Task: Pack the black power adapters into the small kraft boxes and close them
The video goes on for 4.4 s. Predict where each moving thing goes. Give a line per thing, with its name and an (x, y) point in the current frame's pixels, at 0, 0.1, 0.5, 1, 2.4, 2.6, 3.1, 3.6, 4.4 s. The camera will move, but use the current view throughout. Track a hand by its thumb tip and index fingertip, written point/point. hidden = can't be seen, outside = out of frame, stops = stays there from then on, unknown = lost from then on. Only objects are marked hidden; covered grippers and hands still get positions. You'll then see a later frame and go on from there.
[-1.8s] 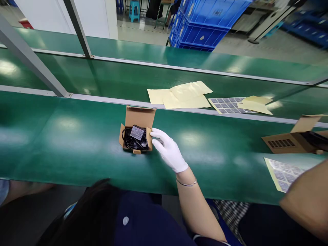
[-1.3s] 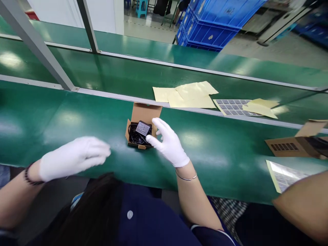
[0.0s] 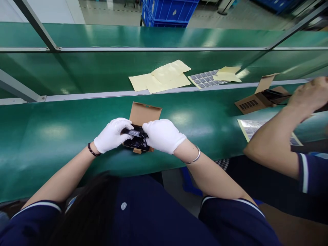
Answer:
small kraft box: (139, 133) (139, 133) (142, 134) (140, 132) (144, 132) (145, 131) (148, 131) (146, 134) (144, 134)
black power adapter with cable: (135, 135) (135, 135) (141, 137) (146, 143) (143, 142) (145, 141) (148, 140) hidden hidden
black plastic ring clamp: (145, 135) (145, 134) (163, 121) (148, 123) hidden (145, 134) (148, 133) hidden hidden
left hand: (128, 133)/(131, 130) (128, 132)/(131, 129) (134, 130)/(133, 132) (143, 130)/(146, 131) (134, 147)/(141, 134) (135, 144)/(142, 137) (141, 144)/(147, 138) (138, 145)/(141, 133) (134, 146)/(138, 138)
right hand: (146, 137)/(146, 133) (147, 135)/(146, 130) (167, 124)/(168, 110) (156, 127)/(156, 109) (145, 135)/(139, 135) (149, 133)/(143, 135) (164, 127)/(160, 124) (154, 129)/(153, 128) (141, 151)/(141, 144)

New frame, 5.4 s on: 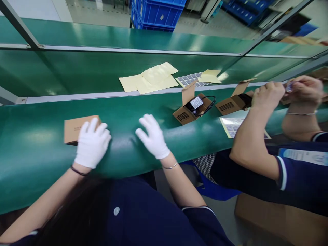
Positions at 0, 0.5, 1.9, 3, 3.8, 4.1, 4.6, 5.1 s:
small kraft box: (189, 109) (175, 115) (124, 129) (124, 123) (126, 119) (129, 116) stops
black power adapter with cable: (196, 104) (181, 113) (121, 134) (129, 130) (122, 126) (127, 125) stops
black plastic ring clamp: hidden hidden (146, 117) (142, 121) (127, 121) (129, 117) (129, 117) hidden
right hand: (141, 129)/(140, 120) (163, 120)/(163, 115) (143, 123)/(144, 104) (137, 124)/(141, 114) (135, 123)/(128, 119) (137, 118)/(131, 116) (135, 115)/(131, 115) (134, 115)/(131, 114)

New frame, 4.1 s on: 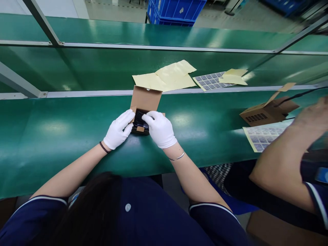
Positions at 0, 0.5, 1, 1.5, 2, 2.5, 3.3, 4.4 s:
small kraft box: (264, 113) (264, 113) (264, 113) (264, 113) (264, 113) (264, 113) (264, 113) (170, 116)
black power adapter with cable: hidden hidden hidden (228, 104) (228, 104) (228, 104) (228, 104) (184, 126)
left hand: (131, 123)/(135, 114) (131, 124)/(137, 115) (146, 132)/(143, 120) (147, 132)/(147, 117) (139, 134)/(141, 126) (134, 132)/(135, 123) (138, 133)/(137, 128) (97, 125)/(95, 112)
right hand: (150, 118)/(143, 116) (147, 115)/(143, 114) (148, 115)/(144, 114) (150, 110)/(151, 97) (158, 116)/(152, 116) (147, 131)/(143, 126) (142, 128)/(142, 120) (151, 123)/(154, 116)

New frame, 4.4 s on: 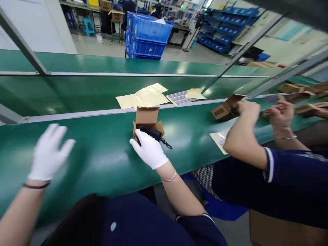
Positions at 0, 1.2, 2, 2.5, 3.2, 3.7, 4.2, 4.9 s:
small kraft box: (147, 128) (115, 145) (115, 144) (113, 143) (115, 142) (115, 142) (112, 146) (114, 138)
black power adapter with cable: (152, 134) (116, 152) (118, 149) (116, 149) (115, 150) (114, 147) (112, 149) (114, 141)
left hand: (83, 144)/(80, 131) (120, 156)/(118, 156) (119, 154)/(116, 155) (121, 146)/(118, 151) (120, 141)/(119, 143) (119, 156)/(118, 145) (121, 157)/(118, 145) (120, 156)/(116, 138)
right hand: (135, 137)/(137, 131) (122, 141)/(120, 140) (133, 150)/(135, 151) (138, 137)/(134, 136) (123, 142)/(124, 128) (123, 141)/(125, 128) (124, 139)/(129, 123) (118, 152)/(119, 151)

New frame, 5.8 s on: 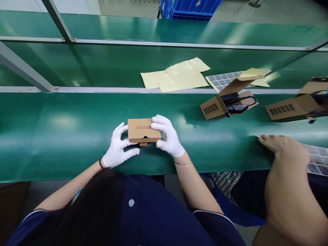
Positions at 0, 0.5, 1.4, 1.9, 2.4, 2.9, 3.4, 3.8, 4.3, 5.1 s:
small kraft box: (144, 131) (141, 132) (131, 129) (11, 118) (3, 117) outside outside stops
small kraft box: (219, 106) (219, 106) (219, 106) (219, 106) (235, 102) (220, 108) (130, 138) (126, 134) (124, 133) (118, 134)
black power adapter with cable: (234, 103) (234, 103) (234, 103) (234, 103) (243, 103) (220, 107) (133, 143) (133, 143) (128, 138) (122, 140)
black plastic ring clamp: hidden hidden hidden hidden hidden hidden (132, 128) (125, 122) (115, 112) (119, 157)
left hand: (137, 149)/(135, 141) (132, 147)/(129, 136) (141, 144)/(139, 140) (77, 116)/(81, 118) (80, 122)/(78, 114) (113, 139)/(116, 133) (131, 143)/(127, 142) (134, 131)/(135, 125) (116, 111)/(112, 109) (116, 150)/(120, 153)
right hand: (153, 139)/(150, 128) (142, 148)/(142, 137) (143, 139)/(153, 122) (161, 135)/(160, 124) (190, 111)/(191, 110) (193, 112)/(197, 115) (137, 149)/(142, 136) (137, 146)/(135, 138) (143, 130)/(140, 122) (134, 145)/(139, 134)

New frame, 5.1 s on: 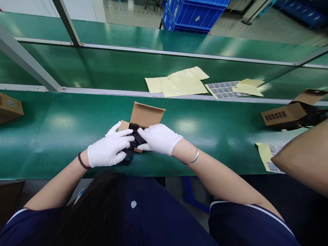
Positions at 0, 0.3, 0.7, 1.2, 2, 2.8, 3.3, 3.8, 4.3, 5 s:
small kraft box: (141, 131) (141, 130) (141, 129) (144, 128) (144, 126) (145, 125) (148, 126) (150, 125) (148, 125) (152, 122)
black power adapter with cable: (138, 138) (137, 138) (137, 136) (140, 135) (141, 133) (144, 131) (150, 137) (149, 134) (143, 132) (148, 127)
black plastic ring clamp: (126, 156) (126, 156) (126, 155) (133, 156) (133, 156) (139, 143) (150, 132) (148, 129) (144, 130) hidden
left hand: (122, 151)/(126, 153) (121, 150)/(126, 152) (119, 150)/(124, 152) (131, 151)/(134, 149) (129, 148)/(129, 147) (136, 135)/(136, 137) (147, 125)/(143, 127) (142, 132)/(144, 132) (130, 125)/(130, 114) (143, 129)/(144, 103)
right hand: (139, 146)/(144, 136) (142, 134)/(143, 134) (145, 132)/(144, 135) (143, 137)/(143, 135) (143, 132)/(145, 134) (149, 130)/(149, 134) (150, 136)/(149, 128) (153, 129)/(155, 130) (153, 131)/(144, 124) (145, 134)/(142, 122)

